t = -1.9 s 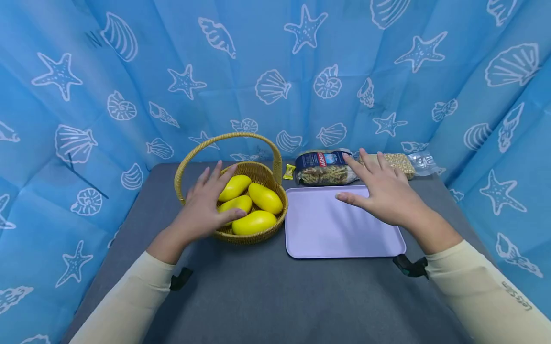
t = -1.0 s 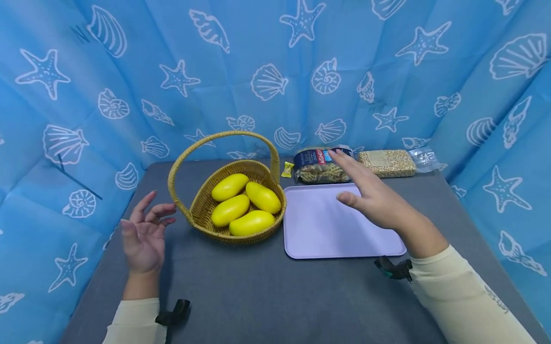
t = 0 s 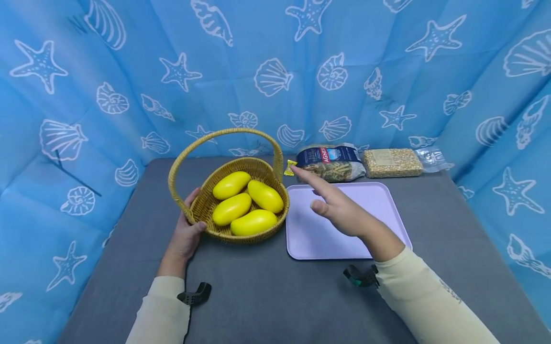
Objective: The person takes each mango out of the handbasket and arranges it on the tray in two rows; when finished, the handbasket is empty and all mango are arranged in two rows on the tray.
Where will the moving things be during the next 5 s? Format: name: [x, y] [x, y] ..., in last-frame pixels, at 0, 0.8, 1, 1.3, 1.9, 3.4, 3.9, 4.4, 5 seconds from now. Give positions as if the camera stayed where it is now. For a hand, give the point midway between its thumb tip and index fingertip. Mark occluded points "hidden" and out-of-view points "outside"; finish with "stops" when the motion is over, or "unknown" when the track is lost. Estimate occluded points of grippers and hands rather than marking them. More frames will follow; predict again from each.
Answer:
yellow mango: [254, 223] [254, 223] [254, 223] [249, 223] [246, 218] [317, 192] [324, 197] stops
right hand: [305, 181] [263, 180] [249, 197] [248, 220] [250, 219] [320, 190] [327, 194] stops

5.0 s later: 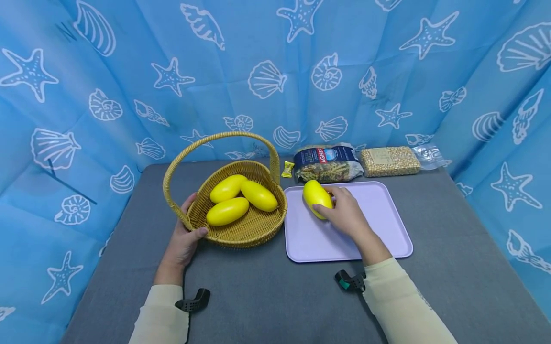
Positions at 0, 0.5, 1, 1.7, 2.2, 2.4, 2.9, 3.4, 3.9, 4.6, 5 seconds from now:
yellow mango: [259, 196] [259, 196] [259, 196] [259, 196] [259, 196] [259, 196] [259, 196] [259, 196] [253, 195] [251, 193] [247, 192]
right hand: [325, 197] [325, 197] [325, 195] [334, 177] [337, 170] [335, 171] [290, 177] [261, 180] [249, 192] [257, 196] [251, 193]

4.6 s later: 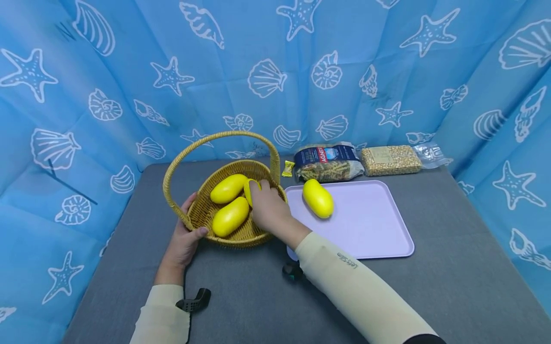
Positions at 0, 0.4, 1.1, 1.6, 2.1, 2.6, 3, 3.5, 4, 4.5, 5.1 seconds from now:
yellow mango: [251, 193] [247, 191] [268, 194] [291, 203] [318, 194] [350, 183] [353, 192] stops
right hand: [257, 195] [251, 192] [274, 196] [298, 207] [327, 197] [359, 183] [362, 191] [361, 193] [363, 191] [376, 180] [382, 169]

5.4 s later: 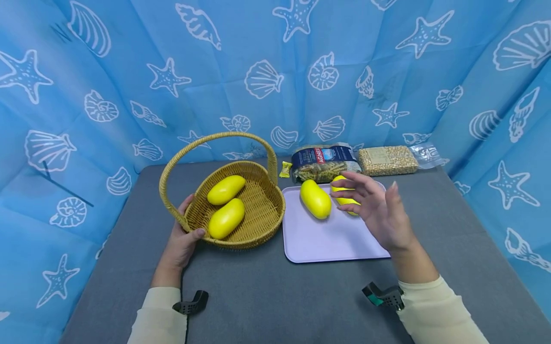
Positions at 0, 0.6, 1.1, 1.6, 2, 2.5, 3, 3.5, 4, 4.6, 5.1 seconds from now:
yellow mango: [226, 219] [226, 219] [226, 219] [226, 219] [225, 221] [219, 227] [218, 226] [224, 214] [245, 219] [270, 227] [299, 232]
right hand: [367, 177] [305, 205] [258, 200] [237, 190] [225, 208] [229, 225] [227, 224] [232, 215] [255, 220] [281, 229] [309, 235]

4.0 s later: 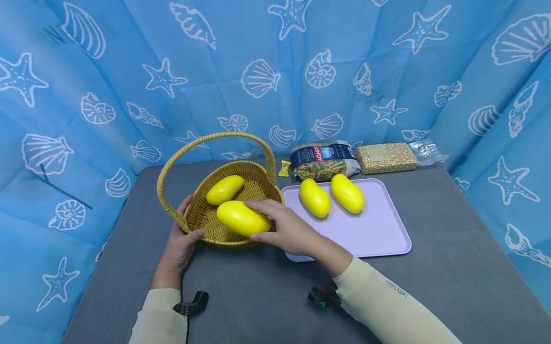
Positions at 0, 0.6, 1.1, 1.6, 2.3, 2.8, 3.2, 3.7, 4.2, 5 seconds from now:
yellow mango: [244, 219] [269, 227] [298, 231] [324, 237] stops
right hand: [253, 220] [280, 229] [308, 234] [332, 239] [337, 240] [335, 240] [335, 240] [338, 235] [346, 213] [309, 184]

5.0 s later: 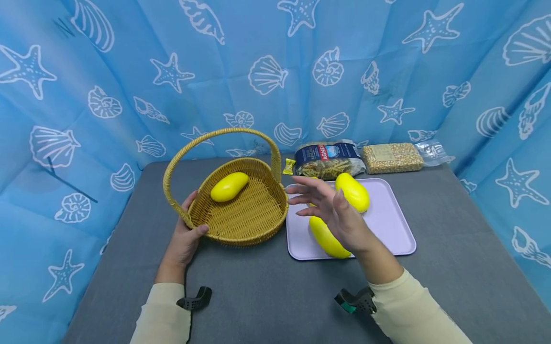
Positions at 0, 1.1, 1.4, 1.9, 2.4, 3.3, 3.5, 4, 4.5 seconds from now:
yellow mango: [229, 187] [229, 187] [229, 187] [227, 189] [230, 193] [223, 215] [224, 223] [229, 217] [243, 210]
right hand: [316, 182] [252, 169] [242, 169] [228, 187] [233, 197] [227, 213] [228, 221] [235, 217] [248, 211]

